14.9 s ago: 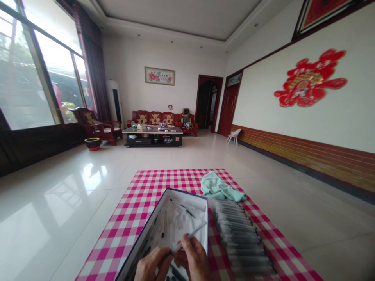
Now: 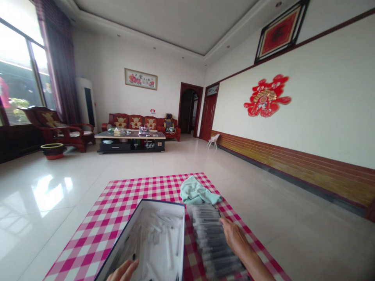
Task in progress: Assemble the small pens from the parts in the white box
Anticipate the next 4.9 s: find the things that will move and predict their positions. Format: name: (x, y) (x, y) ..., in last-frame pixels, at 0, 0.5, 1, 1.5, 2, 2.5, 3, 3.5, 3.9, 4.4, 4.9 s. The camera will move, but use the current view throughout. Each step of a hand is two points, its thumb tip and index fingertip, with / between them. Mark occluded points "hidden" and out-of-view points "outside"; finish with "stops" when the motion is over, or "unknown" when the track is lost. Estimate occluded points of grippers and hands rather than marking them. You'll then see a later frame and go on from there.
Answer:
translucent pen barrel: hidden hidden hidden hidden hidden hidden (165, 243) (161, 243) (168, 248) (166, 251) (141, 263)
thin pen ink refill: hidden hidden hidden hidden hidden hidden outside (126, 274) (117, 269) (120, 268) hidden
right hand: (226, 226)/(219, 221) (229, 230)/(221, 218) (210, 229)/(204, 222) outside outside outside (165, 260)/(157, 260) (160, 249)/(158, 245) (163, 248)/(168, 245) (162, 252)/(166, 246) (154, 264)/(157, 255)

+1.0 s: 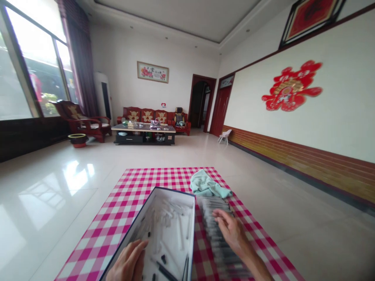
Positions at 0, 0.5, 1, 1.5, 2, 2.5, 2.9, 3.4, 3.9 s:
translucent pen barrel: hidden hidden hidden hidden (175, 227) (172, 226) (179, 231) (177, 233) (155, 240)
thin pen ink refill: hidden hidden hidden hidden (146, 254) (143, 247) (135, 242) (137, 242) hidden
right hand: (219, 219)/(213, 213) (173, 261)/(167, 264) (174, 261)/(169, 262) (172, 260)/(167, 258) (175, 241)/(169, 240) (171, 231)/(169, 228) (174, 230)/(178, 228) (173, 233)/(177, 229) (167, 242)/(169, 235)

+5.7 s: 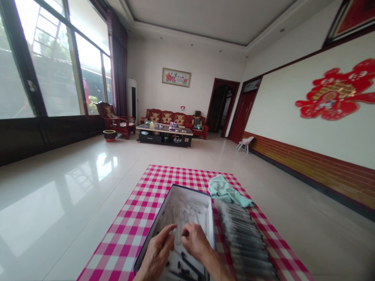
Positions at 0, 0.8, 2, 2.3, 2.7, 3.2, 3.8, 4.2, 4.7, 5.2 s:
translucent pen barrel: (171, 233) (174, 237) (175, 241) (176, 241) (178, 242) stops
left hand: (175, 235)/(178, 227) (178, 240)/(182, 232) (175, 244)/(180, 244) (175, 243)/(179, 243) (175, 244)/(181, 243) (175, 245)/(181, 245) (175, 245)/(181, 245) (176, 246)/(181, 247) (175, 246)/(181, 246) (178, 245)/(181, 247)
right hand: (184, 240)/(183, 238) (184, 235)/(183, 230) (184, 238)/(181, 236) (185, 236)/(182, 240) (184, 233)/(185, 246) (184, 232)/(184, 247) (187, 231)/(184, 245) (184, 233)/(184, 249) stops

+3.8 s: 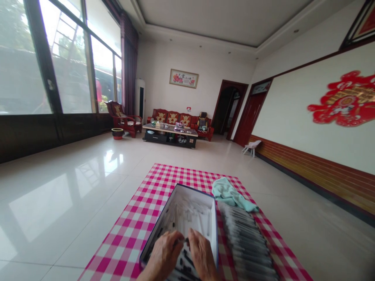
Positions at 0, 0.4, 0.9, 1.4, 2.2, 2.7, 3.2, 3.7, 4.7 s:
translucent pen barrel: (182, 240) (181, 241) (182, 240) (182, 240) (185, 239) (179, 230) (178, 227) (183, 240) hidden
left hand: (179, 242)/(184, 243) (179, 243)/(184, 245) (178, 243)/(183, 244) (181, 243)/(183, 245) (185, 242)/(187, 245) (181, 235)/(183, 228) (168, 223)/(163, 212) (172, 243)/(183, 237) (177, 252)/(174, 261)
right hand: (190, 230)/(187, 243) (187, 231)/(187, 247) (188, 233)/(187, 246) (189, 233)/(186, 248) (190, 229)/(187, 249) (195, 228)/(190, 234) (188, 238)/(183, 240) (189, 242)/(184, 232) (183, 222)/(175, 220)

